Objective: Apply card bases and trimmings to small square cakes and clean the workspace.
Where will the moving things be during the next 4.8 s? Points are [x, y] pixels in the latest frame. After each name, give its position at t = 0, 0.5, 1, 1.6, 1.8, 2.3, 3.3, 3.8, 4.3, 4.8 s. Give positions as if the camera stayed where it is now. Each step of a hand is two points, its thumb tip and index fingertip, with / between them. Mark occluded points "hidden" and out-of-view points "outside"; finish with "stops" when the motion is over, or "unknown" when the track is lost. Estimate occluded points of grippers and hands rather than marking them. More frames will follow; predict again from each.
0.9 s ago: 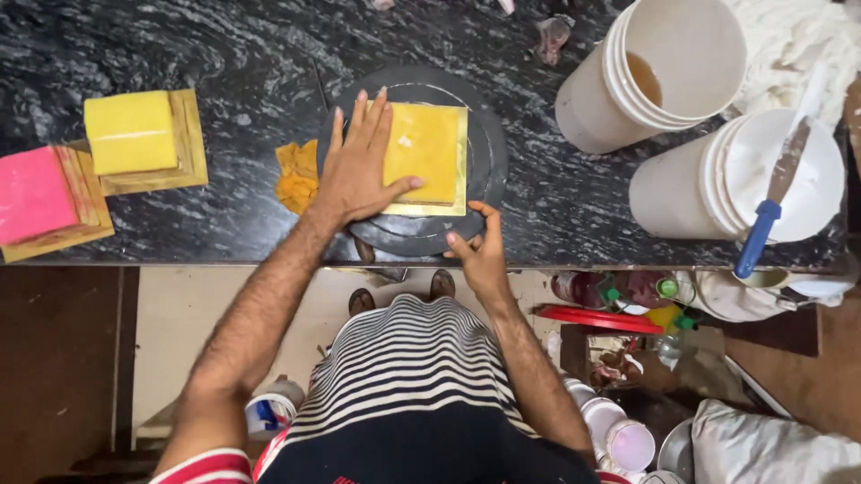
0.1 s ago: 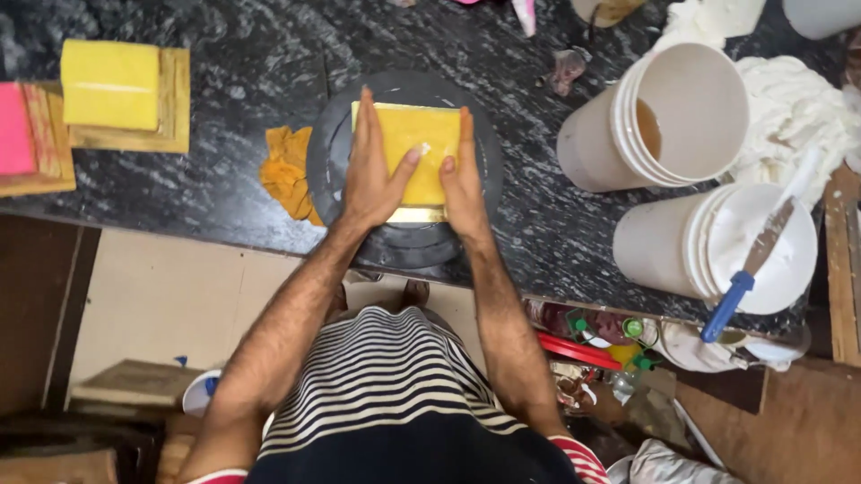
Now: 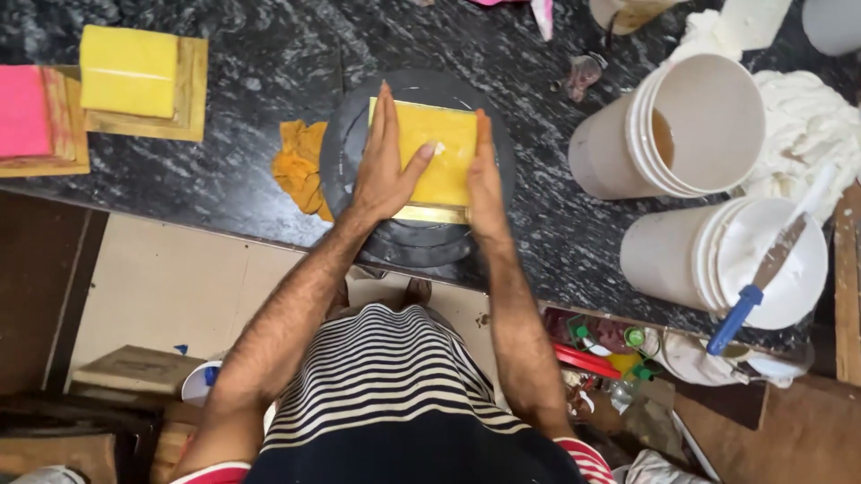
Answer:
orange cloth: [300, 167] [295, 148] [283, 227] [282, 252] [284, 266] [265, 210] [259, 207] stops
blue-handled palette knife: [772, 258] [772, 258] [772, 258] [772, 258] [772, 258] [772, 258] outside outside [837, 319] [807, 316]
white bucket of whipped cream: [727, 259] [727, 259] [727, 259] [727, 259] [727, 259] [727, 259] [727, 259] [843, 191] outside outside
stacked white buckets with syrup: [669, 130] [669, 130] [669, 130] [669, 130] [669, 130] [669, 130] [672, 63] [672, 74] stops
left hand: [426, 144]/[380, 92] [313, 150]/[293, 114] [267, 208]/[292, 194] [251, 240]/[282, 230] [250, 226]/[277, 231] [271, 206]/[236, 172] [625, 81]/[591, 66] [676, 145]/[630, 150] [678, 177]/[635, 169] [701, 226]/[649, 201]
right hand: [472, 157]/[485, 117] [575, 223]/[575, 195] [361, 283]/[348, 254] [269, 247]/[292, 231] [284, 272]/[295, 236] [509, 303]/[496, 277] [801, 237]/[842, 230] [795, 268]/[778, 259] [727, 363]/[730, 339] [664, 294]/[666, 267]

